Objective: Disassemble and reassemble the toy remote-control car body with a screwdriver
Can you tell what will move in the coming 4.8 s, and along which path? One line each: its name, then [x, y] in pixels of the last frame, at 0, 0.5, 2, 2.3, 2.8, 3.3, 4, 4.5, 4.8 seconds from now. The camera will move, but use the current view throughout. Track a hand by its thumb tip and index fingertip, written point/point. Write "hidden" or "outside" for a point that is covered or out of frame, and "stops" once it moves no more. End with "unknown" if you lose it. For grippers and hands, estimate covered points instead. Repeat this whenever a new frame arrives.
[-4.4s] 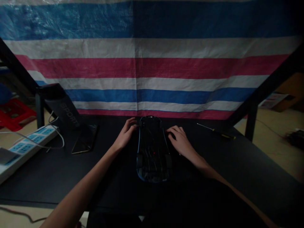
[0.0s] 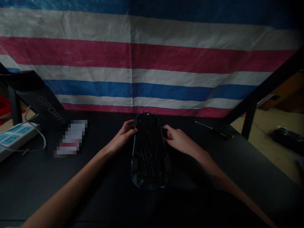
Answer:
black toy car chassis with wheels: [150, 151] [151, 152] [152, 146] [181, 144] stops
right hand: [163, 137]/[161, 132] [133, 117]/[144, 110] [152, 123]/[151, 117] [184, 125]/[177, 127] [187, 134]/[181, 131] [186, 135]/[182, 132] [186, 135]/[182, 132] [186, 135]/[181, 132] [186, 135]/[180, 132]

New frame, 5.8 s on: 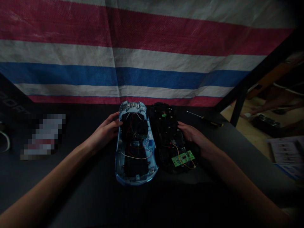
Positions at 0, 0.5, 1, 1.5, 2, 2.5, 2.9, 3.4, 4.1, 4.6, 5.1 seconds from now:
black toy car chassis with wheels: [171, 137] [171, 137] [171, 137] [171, 137] [172, 137] [172, 137] [175, 136] [181, 130] [154, 129] [134, 142] [136, 145]
right hand: [176, 127]/[170, 124] [176, 127]/[170, 124] [175, 128]/[170, 125] [175, 128]/[169, 123] [175, 128]/[170, 124] [176, 127]/[170, 123] [178, 125]/[171, 126] [188, 123]/[174, 124] [152, 108]/[153, 102] [113, 135]/[131, 113] [115, 136]/[134, 117]

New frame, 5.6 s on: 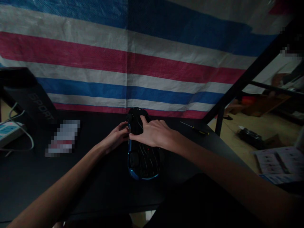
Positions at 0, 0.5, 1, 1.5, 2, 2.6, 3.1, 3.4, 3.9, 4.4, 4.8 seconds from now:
small black-handled screwdriver: hidden hidden hidden [159, 137] [159, 137] [164, 139] [167, 131] [165, 130] [162, 131] [169, 127] [169, 125]
right hand: [130, 136]/[142, 122] [132, 132]/[142, 124] [151, 131]/[147, 118] [155, 132]/[155, 130] [160, 131]/[158, 128] [158, 146]/[156, 145] [155, 137]/[154, 138] [153, 135]/[151, 135] [153, 135]/[152, 136] [170, 119]/[165, 124] [170, 121]/[165, 126]

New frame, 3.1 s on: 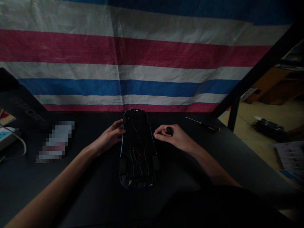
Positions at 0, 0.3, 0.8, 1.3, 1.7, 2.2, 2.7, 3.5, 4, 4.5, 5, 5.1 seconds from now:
small black-handled screwdriver: [167, 132] [164, 131] [160, 131] [168, 126] [167, 125] [166, 128] [157, 125] [153, 122] stops
right hand: [154, 138]/[153, 138] [151, 135]/[150, 135] [151, 135]/[150, 136] [170, 116]/[164, 122] [169, 119]/[165, 124] [167, 124]/[163, 127] [148, 119]/[155, 119] [150, 119]/[144, 115] [151, 121]/[148, 117] [151, 122]/[148, 120] [151, 123]/[147, 122] [148, 123]/[148, 122]

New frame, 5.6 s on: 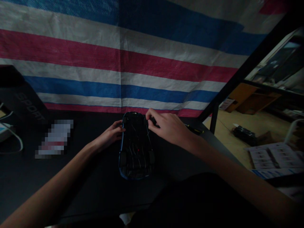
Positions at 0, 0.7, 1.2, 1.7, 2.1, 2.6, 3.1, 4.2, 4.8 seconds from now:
right hand: [150, 122]/[148, 120] [148, 122]/[148, 121] [149, 125]/[148, 119] [149, 120]/[153, 123] [149, 120]/[151, 120] [151, 121]/[148, 121] [151, 118]/[154, 121] stops

